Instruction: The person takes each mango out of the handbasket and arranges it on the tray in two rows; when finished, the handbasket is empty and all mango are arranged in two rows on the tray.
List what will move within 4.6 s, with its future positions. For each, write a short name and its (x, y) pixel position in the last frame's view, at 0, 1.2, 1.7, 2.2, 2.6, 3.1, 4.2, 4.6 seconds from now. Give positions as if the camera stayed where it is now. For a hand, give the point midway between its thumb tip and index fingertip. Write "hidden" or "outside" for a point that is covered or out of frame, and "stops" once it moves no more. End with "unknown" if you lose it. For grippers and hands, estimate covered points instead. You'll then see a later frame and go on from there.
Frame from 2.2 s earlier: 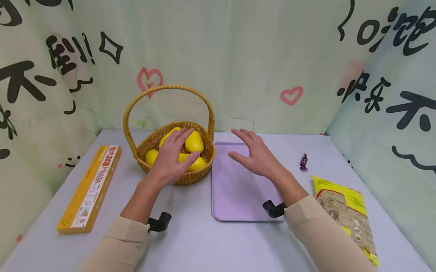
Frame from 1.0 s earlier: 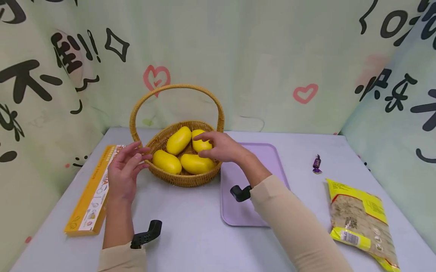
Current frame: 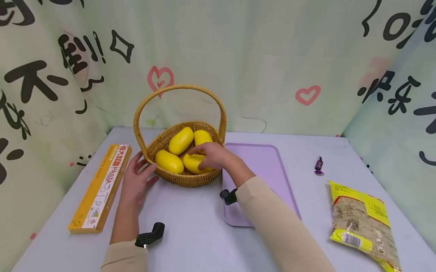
yellow mango: (198, 164) (200, 155) (213, 150) (238, 147) (247, 150) (243, 155) (236, 156) (235, 154)
right hand: (201, 161) (202, 153) (216, 147) (239, 144) (248, 144) (243, 149) (236, 151) (236, 140)

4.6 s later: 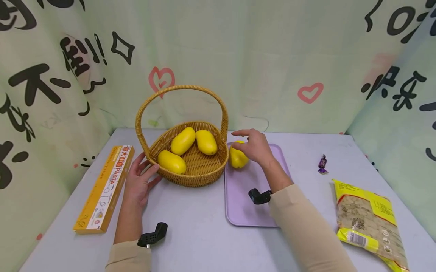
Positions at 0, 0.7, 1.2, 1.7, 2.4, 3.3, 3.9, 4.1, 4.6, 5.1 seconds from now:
yellow mango: (206, 142) (206, 142) (203, 143) (203, 143) (201, 143) (200, 137) (215, 138) (223, 139) (240, 140) (260, 144)
right hand: (238, 140) (212, 140) (202, 140) (203, 141) (204, 142) (204, 137) (219, 138) (226, 140) (244, 140) (261, 143)

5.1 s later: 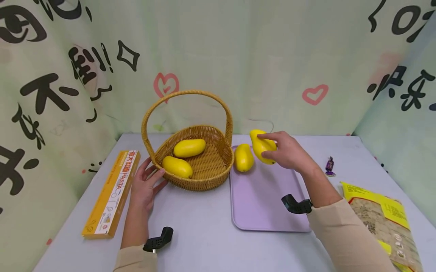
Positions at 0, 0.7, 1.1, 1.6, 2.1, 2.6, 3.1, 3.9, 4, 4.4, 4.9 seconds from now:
yellow mango: (264, 147) (272, 158) (272, 158) (270, 159) (267, 158) stops
right hand: (265, 146) (274, 155) (274, 156) (272, 154) (264, 139) (243, 137) (217, 143) (201, 142) (200, 141) (192, 141) (194, 144)

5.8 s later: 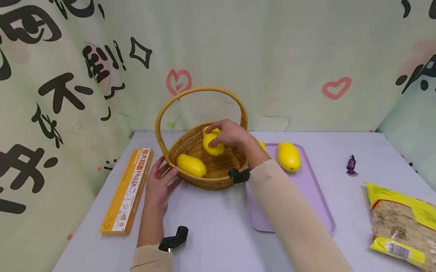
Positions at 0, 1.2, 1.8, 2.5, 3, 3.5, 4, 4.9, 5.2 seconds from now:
yellow mango: (214, 141) (235, 140) (255, 151) (275, 175) (274, 194) (272, 196) (271, 195) stops
right hand: (214, 139) (235, 140) (254, 150) (273, 172) (271, 190) (268, 192) (268, 188) (257, 162) (247, 157)

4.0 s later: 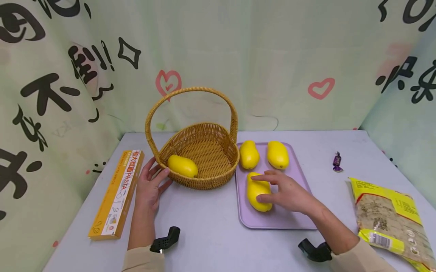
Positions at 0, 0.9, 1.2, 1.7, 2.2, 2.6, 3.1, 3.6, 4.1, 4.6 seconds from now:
yellow mango: (183, 166) (183, 166) (183, 166) (183, 166) (183, 166) (183, 166) (183, 166) (183, 165) (187, 166) (192, 164)
right hand: (258, 186) (247, 161) (237, 156) (221, 147) (204, 143) (198, 145) (191, 154) (187, 158) (188, 161) (194, 159)

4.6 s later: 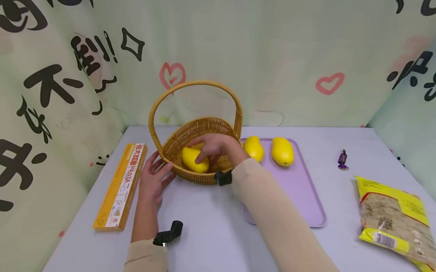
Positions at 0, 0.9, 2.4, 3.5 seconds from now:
yellow mango: (196, 159) (205, 145) (251, 153) (295, 188)
right hand: (198, 155) (210, 139) (256, 148) (300, 182)

